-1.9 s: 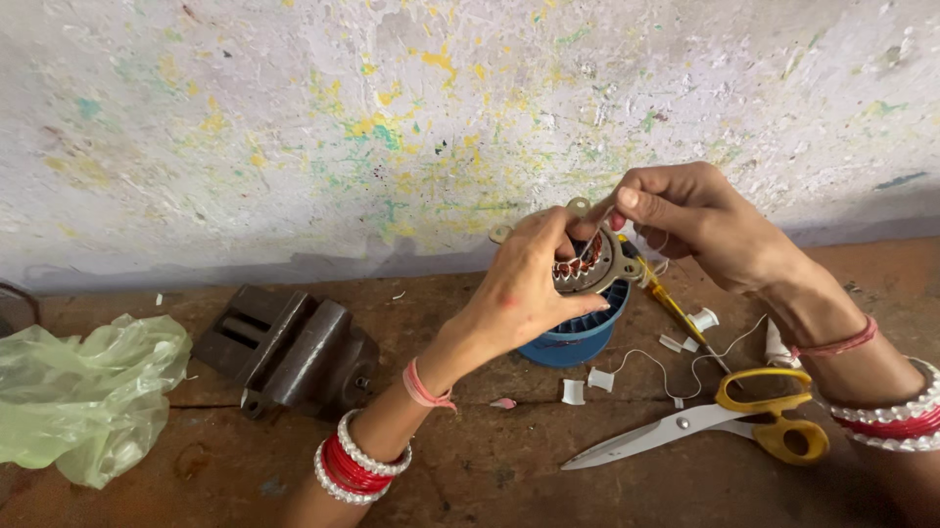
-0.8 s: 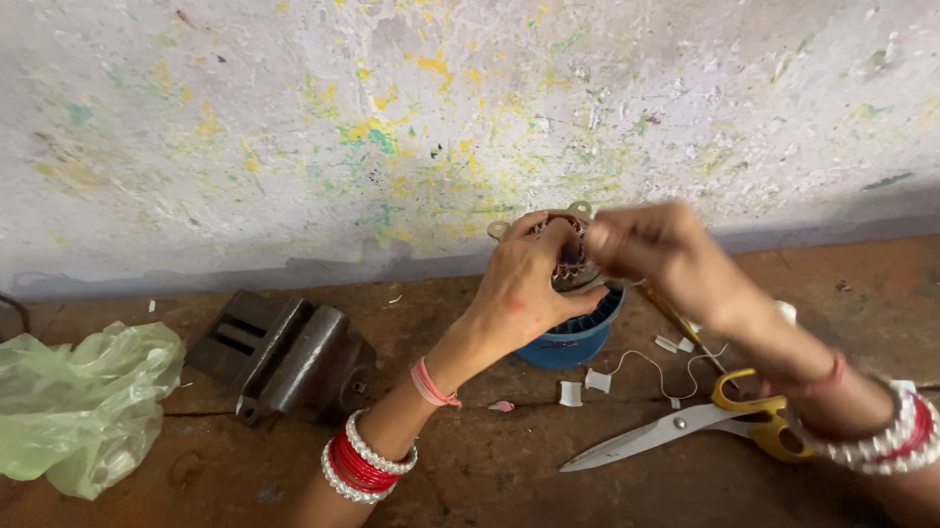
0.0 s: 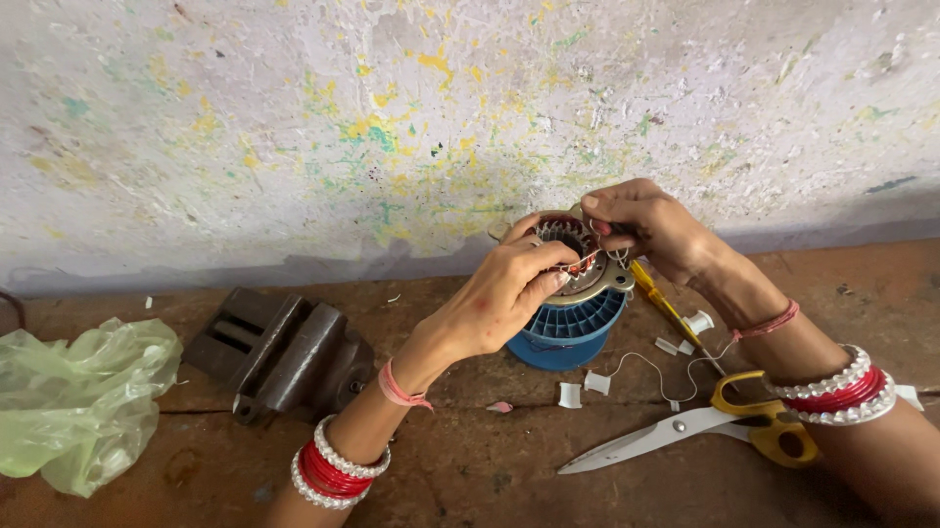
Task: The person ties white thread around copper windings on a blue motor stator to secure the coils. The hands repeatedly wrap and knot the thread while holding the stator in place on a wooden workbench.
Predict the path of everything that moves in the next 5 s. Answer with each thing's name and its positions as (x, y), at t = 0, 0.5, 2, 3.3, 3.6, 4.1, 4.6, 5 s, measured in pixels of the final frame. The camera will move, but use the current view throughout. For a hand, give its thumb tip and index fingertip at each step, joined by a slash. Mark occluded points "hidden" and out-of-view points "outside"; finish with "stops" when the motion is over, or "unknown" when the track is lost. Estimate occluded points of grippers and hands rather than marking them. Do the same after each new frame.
left hand: (563, 276)/(575, 262) (562, 263)/(568, 265) (580, 250)/(578, 253) (589, 262)/(578, 264) (585, 262)/(576, 265) (558, 251)/(563, 262) (567, 253)/(557, 264) (561, 247)/(558, 264)
right hand: (587, 200)/(597, 232) (588, 205)/(592, 236) (583, 207)/(593, 236) (584, 205)/(606, 232) (584, 204)/(606, 232) (589, 200)/(605, 235) (591, 200)/(602, 237) (587, 218)/(607, 251)

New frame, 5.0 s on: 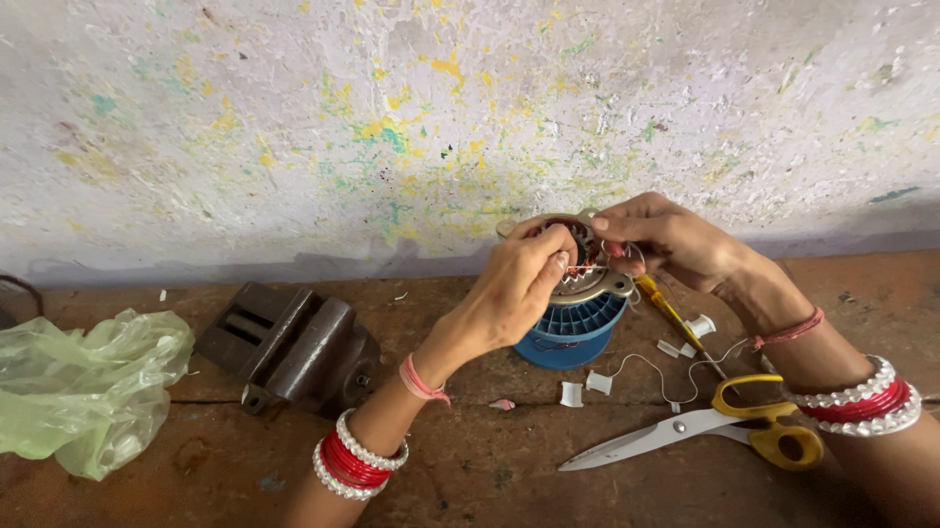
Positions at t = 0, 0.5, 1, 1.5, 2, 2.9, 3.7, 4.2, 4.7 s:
length of white thread: (605, 265) (612, 259) (611, 255) (616, 232) (656, 273) (637, 276) (669, 315) (647, 319) (656, 313)
left hand: (571, 251)/(567, 269) (565, 285)/(569, 275) (586, 270)/(578, 268) (582, 255)/(572, 257) stops
right hand: (598, 223)/(616, 257) (604, 213)/(624, 243) (607, 209)/(610, 240) (654, 194)/(652, 210) (742, 140)/(769, 103) (672, 302)/(643, 268) (788, 298)/(739, 273) (707, 306)/(710, 305) (779, 300)/(775, 300)

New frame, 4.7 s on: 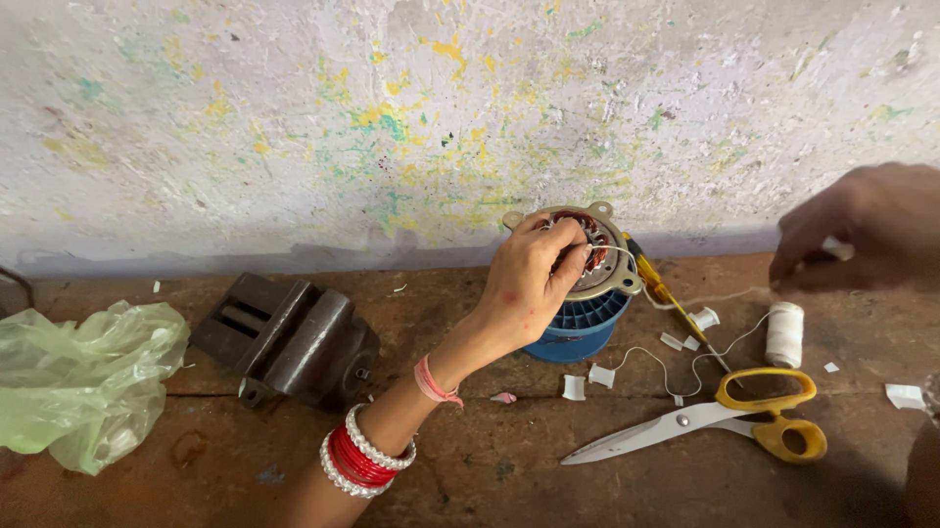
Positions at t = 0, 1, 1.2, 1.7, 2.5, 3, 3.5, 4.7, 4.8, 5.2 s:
length of white thread: (661, 305) (638, 294) (638, 297) (639, 294) (638, 295) (642, 315) (640, 317) (636, 327) (637, 326) (635, 316)
left hand: (586, 248)/(575, 253) (587, 246)/(584, 246) (589, 245)/(585, 249) (592, 248)/(582, 254) (590, 248)/(582, 250) (588, 249)/(580, 250) (586, 248)/(576, 252) (587, 251)/(590, 243) (585, 250)/(590, 239) (585, 250)/(584, 245)
right hand: (787, 291)/(782, 291) (645, 237)/(632, 228) (623, 222)/(610, 199) (648, 211)/(642, 199) (673, 215)/(669, 213) (670, 245)/(633, 236) (635, 273)/(631, 255) (621, 283)/(620, 272) (620, 284)/(619, 273) (627, 302)/(609, 277)

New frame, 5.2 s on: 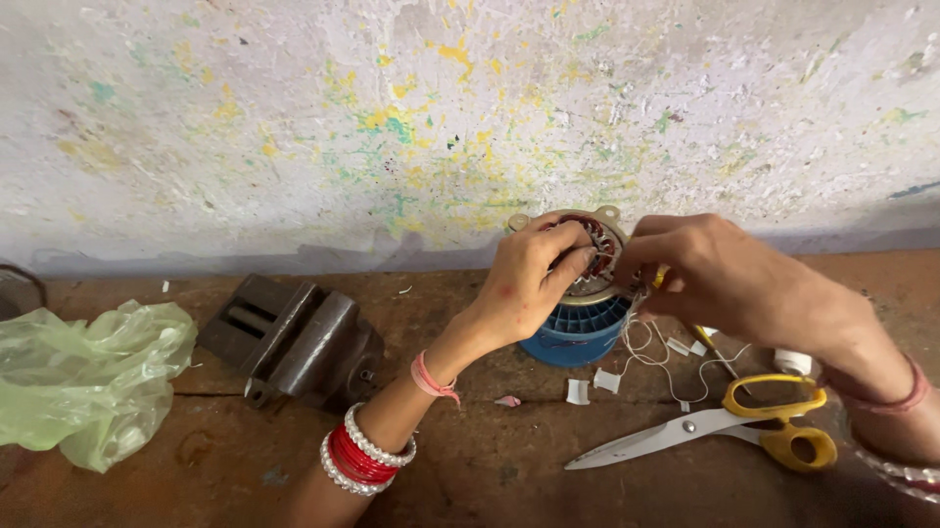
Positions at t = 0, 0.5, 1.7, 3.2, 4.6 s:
length of white thread: (636, 318) (637, 320) (634, 321) (655, 303) (645, 298)
right hand: (628, 304)/(610, 279) (634, 309)/(613, 282) (601, 276)/(614, 257) (739, 313)/(708, 305) (664, 213)/(636, 206)

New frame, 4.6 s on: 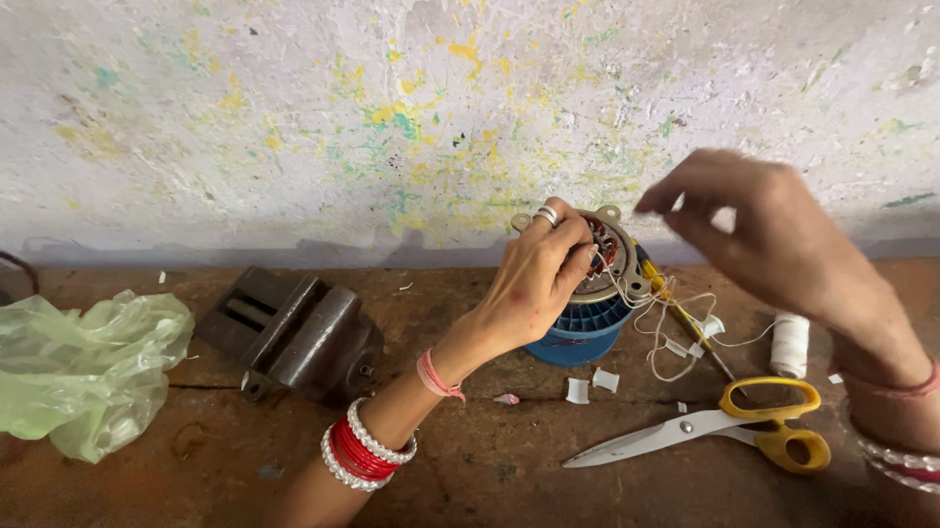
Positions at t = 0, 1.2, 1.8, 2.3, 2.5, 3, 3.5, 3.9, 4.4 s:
right hand: (672, 215)/(644, 208) (600, 257)/(632, 273) (588, 263)/(592, 258) (592, 242)/(588, 228) (600, 248)/(593, 232) (601, 242)/(596, 225) (604, 235)/(593, 221) stops

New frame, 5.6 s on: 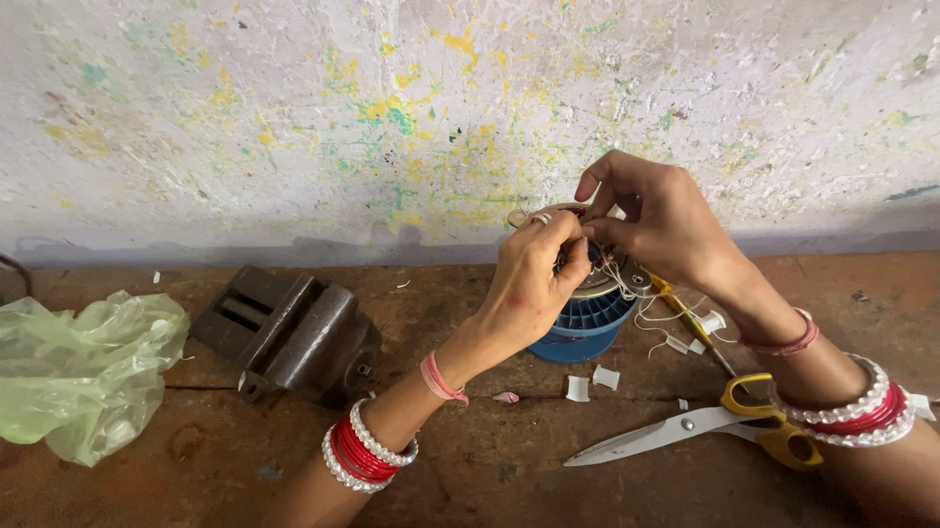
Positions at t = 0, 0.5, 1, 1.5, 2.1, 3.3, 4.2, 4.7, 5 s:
length of white thread: (634, 290) (626, 276) (630, 297) (629, 253) (611, 250) (619, 249) (608, 256) stops
right hand: (589, 231)/(587, 199) (710, 100)/(725, 97) (644, 283)/(657, 268) (660, 208)/(649, 216) (702, 145)/(689, 107) (837, 69)/(814, 98) (616, 228)/(614, 220) (633, 212)/(631, 179) (602, 232)/(584, 205)

